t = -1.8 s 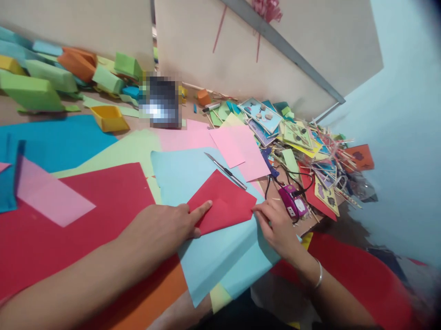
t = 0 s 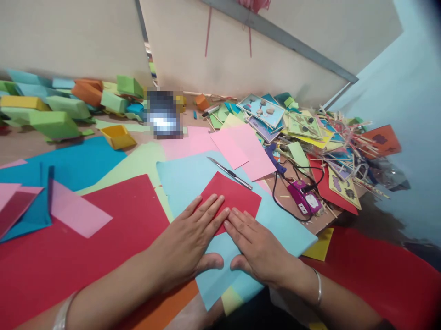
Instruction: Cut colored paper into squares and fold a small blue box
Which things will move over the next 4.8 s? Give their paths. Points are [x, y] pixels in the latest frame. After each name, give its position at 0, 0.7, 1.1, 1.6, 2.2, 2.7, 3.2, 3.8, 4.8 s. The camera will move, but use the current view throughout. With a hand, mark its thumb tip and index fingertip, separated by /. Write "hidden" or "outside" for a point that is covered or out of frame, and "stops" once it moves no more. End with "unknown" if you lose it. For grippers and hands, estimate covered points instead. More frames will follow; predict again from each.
red paper sheet folded into a triangle: [230, 199] [219, 204] [215, 208] [222, 203] [222, 210] [213, 235] [212, 208] [208, 199] [208, 197]
left hand: [225, 265]/[229, 211] [196, 302]/[186, 258] [165, 283]/[158, 291] [183, 254]/[184, 260] [196, 272]/[216, 246] [188, 240]/[204, 235] [191, 221]/[197, 218] [194, 212]/[186, 188] [200, 228]/[206, 230]
right hand: [225, 269]/[223, 222] [227, 260]/[224, 223] [226, 261]/[223, 224] [224, 263]/[222, 222] [242, 221]/[233, 219] [241, 217]/[234, 219] [248, 210]/[245, 214] [246, 206]/[249, 207] [248, 213]/[244, 211]

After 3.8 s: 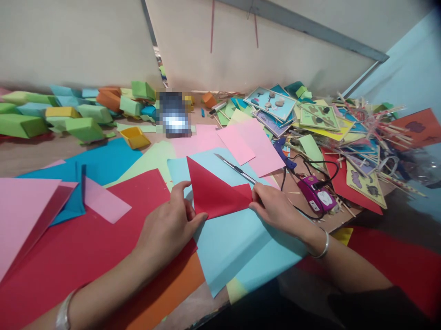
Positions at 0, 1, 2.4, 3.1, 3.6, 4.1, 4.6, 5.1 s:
red paper sheet folded into a triangle: [214, 194] [214, 193] [213, 187] [204, 171] [197, 165] [197, 167] [194, 166] hidden
silver and black craft knife: [236, 170] [236, 170] [235, 166] [258, 174] [250, 179] [242, 179] [243, 180] [243, 184]
left hand: [200, 207]/[193, 184] [207, 222]/[213, 224] [225, 211]/[228, 184] [218, 189]/[223, 171] [208, 181]/[214, 164] [213, 185]/[228, 177] [218, 199]/[229, 178] unknown
right hand: [252, 202]/[255, 202] [254, 209]/[250, 207] [258, 176]/[253, 177] [281, 182]/[271, 184] [259, 180]/[251, 176] [246, 179]/[245, 181] [245, 180]/[245, 184] [244, 184]/[245, 187]

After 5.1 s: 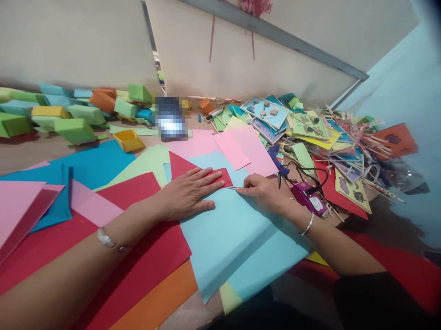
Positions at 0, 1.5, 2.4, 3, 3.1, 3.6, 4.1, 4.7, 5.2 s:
red paper sheet folded into a triangle: hidden [201, 175] [204, 176] [208, 178] [208, 178] [208, 180] [206, 177] stops
silver and black craft knife: [238, 189] [234, 188] [248, 193] [312, 149] [278, 155] [240, 186] [238, 194] [236, 197] [227, 199]
right hand: [239, 189]/[240, 193] [230, 192]/[232, 194] [267, 197]/[256, 194] [326, 179]/[325, 172] [289, 180]/[286, 173] [262, 193]/[249, 191] [255, 195]/[235, 195] [249, 199]/[237, 199] [237, 204]/[224, 200]

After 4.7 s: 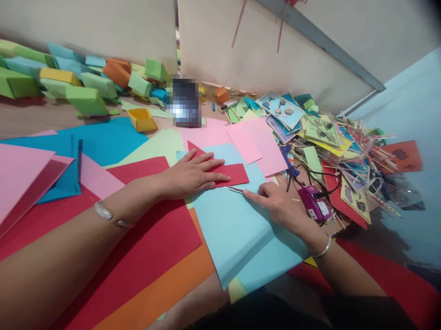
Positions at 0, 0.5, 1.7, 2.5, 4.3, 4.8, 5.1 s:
red paper sheet folded into a triangle: [214, 169] [211, 168] [210, 170] [208, 169] [81, 172] stops
red paper strip: hidden hidden hidden hidden [227, 151] [261, 130] [261, 130]
silver and black craft knife: [245, 192] [236, 194] [228, 193] [218, 202] [221, 208] [221, 208] [218, 209]
left hand: [216, 184]/[227, 179] [217, 184]/[228, 179] [195, 187]/[209, 178] [196, 187]/[211, 177] unknown
right hand: [260, 196]/[246, 194] [248, 199]/[234, 194] [242, 199]/[228, 194] [240, 205]/[221, 202] [245, 151]/[242, 151] [233, 183]/[232, 181] [230, 211]/[227, 210]

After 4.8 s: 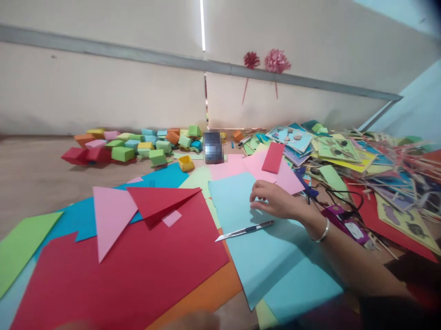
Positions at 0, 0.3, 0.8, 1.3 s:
silver and black craft knife: [245, 230] [243, 230] [277, 177] [275, 192]
light blue paper sheet: [252, 231] [252, 231] [271, 227] [267, 228]
right hand: [254, 205]/[253, 203] [254, 232]/[251, 231] [278, 179]/[280, 182] [273, 180]/[275, 184]

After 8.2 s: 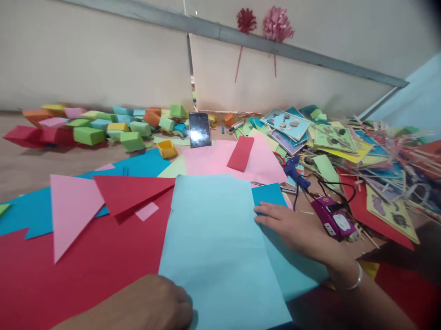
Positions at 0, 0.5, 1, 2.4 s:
light blue paper sheet: [217, 243] [218, 244] [219, 246] [216, 223]
right hand: [277, 223]/[254, 221] [280, 201]/[264, 194] [268, 275]/[252, 264] [247, 209]/[265, 221]

